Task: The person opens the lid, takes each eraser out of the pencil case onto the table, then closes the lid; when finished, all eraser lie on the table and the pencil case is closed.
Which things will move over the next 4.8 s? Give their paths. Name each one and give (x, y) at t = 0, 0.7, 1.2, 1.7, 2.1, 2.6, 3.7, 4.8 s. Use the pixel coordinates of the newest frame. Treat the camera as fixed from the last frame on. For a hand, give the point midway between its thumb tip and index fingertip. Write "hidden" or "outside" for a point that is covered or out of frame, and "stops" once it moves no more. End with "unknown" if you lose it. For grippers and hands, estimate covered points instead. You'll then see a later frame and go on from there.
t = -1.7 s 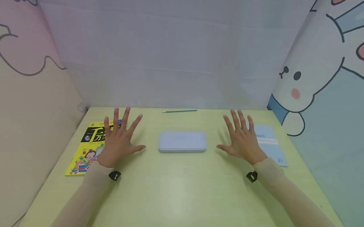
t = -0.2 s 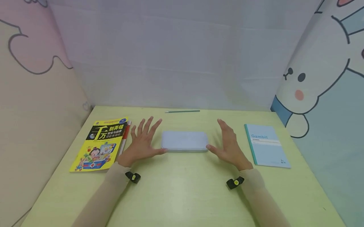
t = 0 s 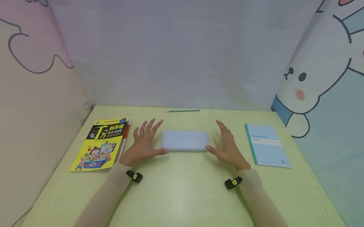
left hand: (164, 136) (165, 138) (165, 137) (166, 136) (167, 137) (168, 137) (174, 139) (169, 140)
right hand: (211, 134) (207, 139) (204, 139) (202, 139) (200, 139) (198, 139) stops

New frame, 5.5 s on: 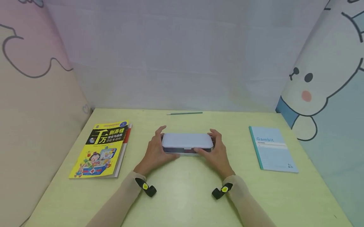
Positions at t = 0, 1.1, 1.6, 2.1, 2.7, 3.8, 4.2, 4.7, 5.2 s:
pale lavender pencil case with hinged lid: (187, 142) (187, 137) (187, 136) stops
right hand: (202, 139) (210, 124) (210, 124) (209, 126) (208, 127) (210, 129) (207, 135) (205, 137) (205, 139)

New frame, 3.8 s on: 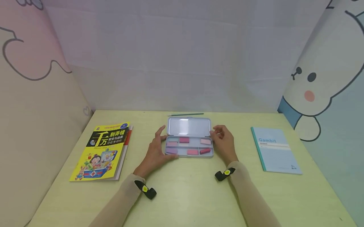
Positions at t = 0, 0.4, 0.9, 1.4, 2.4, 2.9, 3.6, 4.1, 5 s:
pale pink eraser: (205, 142) (205, 142) (205, 142) (205, 145) (204, 145) (210, 137) (217, 136) (219, 133) (219, 132)
right hand: (211, 131) (208, 136) (207, 139) (206, 141) (206, 144) (213, 135) (221, 131) stops

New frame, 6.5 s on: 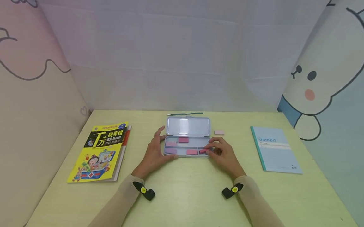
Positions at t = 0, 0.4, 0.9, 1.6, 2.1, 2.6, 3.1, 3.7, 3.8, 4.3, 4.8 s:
dark pink eraser: (204, 151) (204, 150) (212, 142) (226, 132) (233, 131) stops
right hand: (205, 150) (205, 150) (212, 141) (229, 130) (235, 128) (234, 129) (234, 129) (237, 127) (238, 126) (220, 128) (199, 142)

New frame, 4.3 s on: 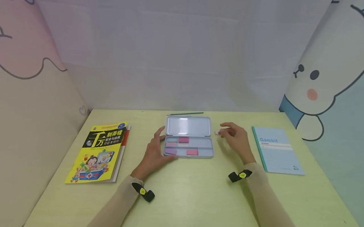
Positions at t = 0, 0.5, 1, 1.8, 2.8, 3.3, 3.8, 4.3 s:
bright pink eraser: (192, 152) (192, 152) (192, 152) (191, 152) (195, 151) (213, 142) (220, 140) (221, 139)
right hand: (221, 128) (199, 142) (194, 148) (192, 150) (196, 144) (215, 134) (223, 134) (224, 133)

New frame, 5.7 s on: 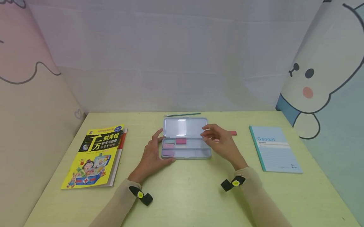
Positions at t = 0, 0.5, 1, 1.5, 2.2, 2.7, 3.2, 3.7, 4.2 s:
light purple eraser: (168, 153) (168, 153) (168, 153) (168, 153) (168, 151) (167, 149) (169, 149) (184, 140) (203, 139)
right hand: (203, 134) (187, 146) (179, 151) (175, 152) (171, 147) (167, 146) (170, 145) (188, 133) (204, 129)

